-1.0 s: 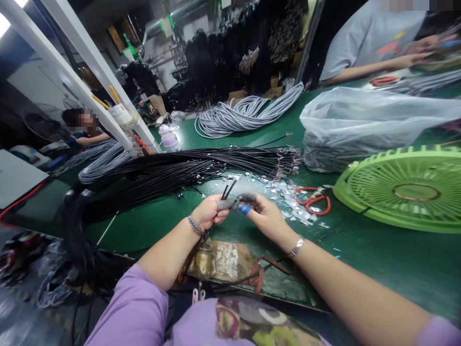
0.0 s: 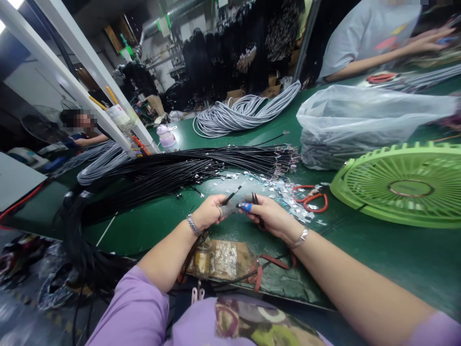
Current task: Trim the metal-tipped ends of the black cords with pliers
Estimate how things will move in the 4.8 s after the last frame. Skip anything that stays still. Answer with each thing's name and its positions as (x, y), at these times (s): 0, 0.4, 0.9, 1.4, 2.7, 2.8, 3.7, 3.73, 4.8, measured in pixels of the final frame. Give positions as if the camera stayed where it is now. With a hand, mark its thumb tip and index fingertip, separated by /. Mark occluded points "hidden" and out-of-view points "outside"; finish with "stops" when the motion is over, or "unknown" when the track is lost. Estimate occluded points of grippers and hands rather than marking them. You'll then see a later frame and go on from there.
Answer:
small bunch of black cords: (227, 200) (223, 195) (225, 199) (225, 197) (232, 209) (234, 213) (232, 211) (232, 210) (224, 211)
small dark pliers: (255, 203) (252, 199) (253, 204) (254, 204) (251, 204) (250, 206) (251, 204) (251, 204) (243, 225)
left hand: (242, 208)/(236, 211) (239, 201)/(231, 207) (240, 204)/(236, 203) (240, 204)/(236, 202) (244, 221)/(234, 221) (247, 230)/(239, 227) (240, 221)/(236, 222) (240, 222)/(236, 222) (234, 226)/(229, 222)
right hand: (240, 207)/(242, 208) (242, 200)/(241, 195) (237, 200)/(239, 209) (239, 205)/(240, 209) (241, 212)/(241, 209) (240, 212)/(242, 208) (238, 212)/(241, 207) (238, 209)/(241, 205) (243, 225)/(243, 236)

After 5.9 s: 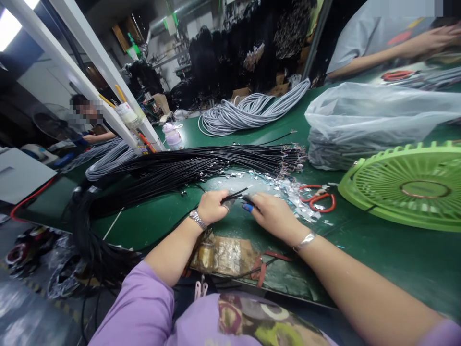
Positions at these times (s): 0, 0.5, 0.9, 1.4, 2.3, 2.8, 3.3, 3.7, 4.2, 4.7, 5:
small dark pliers: (250, 202) (250, 204) (250, 202) (253, 200) (261, 198) (261, 200) (264, 199) (263, 199) (258, 202) (265, 198) (265, 198)
left hand: (231, 201)/(227, 205) (234, 204)/(229, 207) (240, 202)/(235, 203) (240, 199)/(231, 202) (246, 201)/(236, 203) stops
right hand: (248, 206)/(244, 204) (248, 206)/(246, 209) (249, 204)/(246, 208) (240, 200)/(242, 201) (243, 198)/(249, 191) (241, 201)/(247, 196) (247, 199)/(251, 190) (245, 200)/(250, 192) (244, 208)/(248, 201) (246, 198)/(250, 191) (247, 198)/(250, 191)

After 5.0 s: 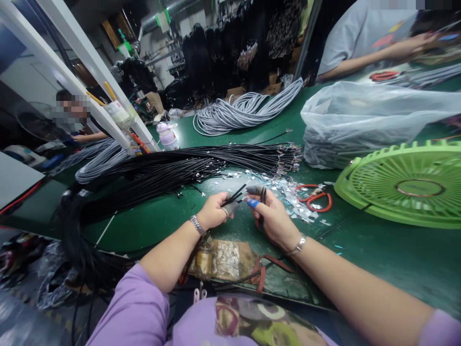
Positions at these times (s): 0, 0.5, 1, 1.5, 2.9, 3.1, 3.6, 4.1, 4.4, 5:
small bunch of black cords: (230, 200) (229, 197) (215, 185) (223, 190) (224, 194) (223, 194) (223, 194) (222, 195) (226, 197) (225, 192)
small dark pliers: (263, 199) (255, 204) (249, 201) (247, 199) (246, 199) (246, 199) (245, 203) (251, 201) (255, 200) (252, 203)
left hand: (243, 204)/(236, 206) (242, 205)/(235, 199) (226, 186)/(219, 188) (234, 196)/(227, 197) (238, 199)/(232, 198) (239, 200)/(232, 199) (237, 200)/(230, 201) (232, 198)/(225, 204) (231, 201)/(226, 204) (238, 196)/(231, 203)
right hand: (245, 200)/(248, 192) (237, 207)/(242, 201) (245, 204)/(238, 198) (246, 204)/(236, 194) (253, 205)/(239, 195) (254, 206)/(240, 198) (252, 207)/(240, 203) (246, 205)/(241, 199) (242, 202)/(240, 195) (240, 205)/(242, 207)

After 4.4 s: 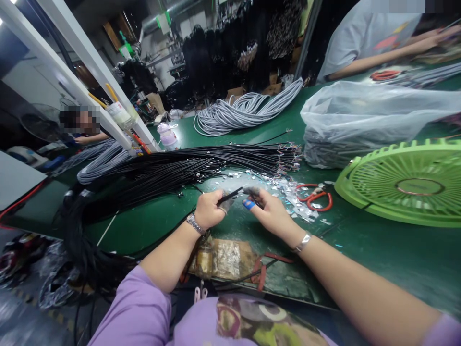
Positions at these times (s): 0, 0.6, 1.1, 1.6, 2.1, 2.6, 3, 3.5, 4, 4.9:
small dark pliers: (255, 200) (252, 203) (250, 205) (240, 205) (243, 208) (243, 208) (243, 205) (243, 205) (251, 202) (261, 196)
left hand: (231, 201)/(227, 204) (238, 195)/(232, 202) (242, 209)/(233, 214) (225, 201)/(226, 201) (224, 205)/(227, 202) (224, 204)/(227, 202) (231, 199)/(228, 201) (237, 197)/(228, 202) (244, 215)/(237, 214) (238, 201)/(229, 203)
right hand: (243, 201)/(241, 194) (241, 205)/(242, 207) (241, 209)/(243, 212) (236, 206)/(237, 213) (236, 204)/(240, 214) (236, 204)/(241, 213) (237, 202)/(243, 214) (237, 207)/(238, 214) (240, 209)/(242, 204) (245, 201)/(247, 190)

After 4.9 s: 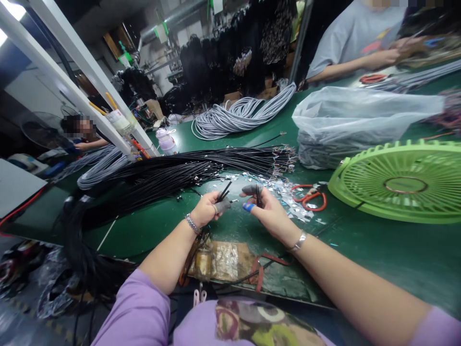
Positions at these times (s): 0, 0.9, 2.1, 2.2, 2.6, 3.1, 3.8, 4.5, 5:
small bunch of black cords: (222, 195) (228, 204) (223, 193) (224, 193) (225, 195) stops
small dark pliers: (258, 198) (267, 188) (244, 202) (243, 203) (252, 198) (254, 203) (253, 199) (246, 204) (244, 205)
left hand: (235, 203)/(227, 205) (240, 211)/(231, 212) (234, 195)/(229, 203) (236, 197)/(229, 205) (237, 200)/(231, 205) stops
right hand: (242, 203)/(244, 192) (255, 193)/(256, 189) (246, 206)/(236, 199) (248, 207)/(238, 203) (242, 197)/(239, 198) (241, 201)/(242, 210) (243, 200)/(240, 198) (243, 207)/(236, 207) (241, 206)/(239, 213)

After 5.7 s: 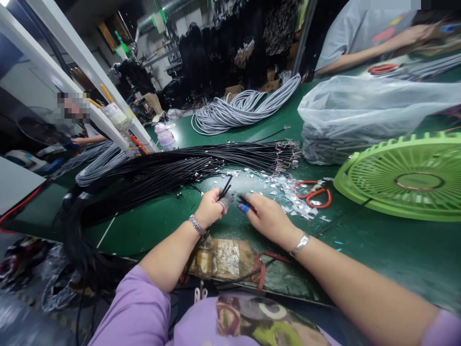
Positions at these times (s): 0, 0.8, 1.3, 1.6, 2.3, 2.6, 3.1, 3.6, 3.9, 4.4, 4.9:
small bunch of black cords: (223, 192) (226, 196) (226, 196) (226, 195) (228, 196) (229, 198) (229, 199) (228, 197) (229, 197) stops
left hand: (237, 195)/(228, 200) (236, 201)/(231, 203) (238, 201)/(230, 204) (239, 200)/(230, 204) (242, 205)/(236, 206) (244, 206)/(237, 207) (242, 206)/(235, 208) (240, 205)/(233, 207) (240, 208)/(234, 209) (241, 209)/(234, 209) (238, 214)/(234, 212)
right hand: (242, 205)/(237, 204) (244, 205)/(237, 205) (243, 205)/(235, 206) (245, 204)/(239, 207) (239, 195)/(241, 207) (238, 196)/(239, 207) (232, 207)/(239, 207) (238, 200)/(241, 207) (237, 198)/(240, 206) (234, 208)/(236, 204) (231, 210)/(237, 207)

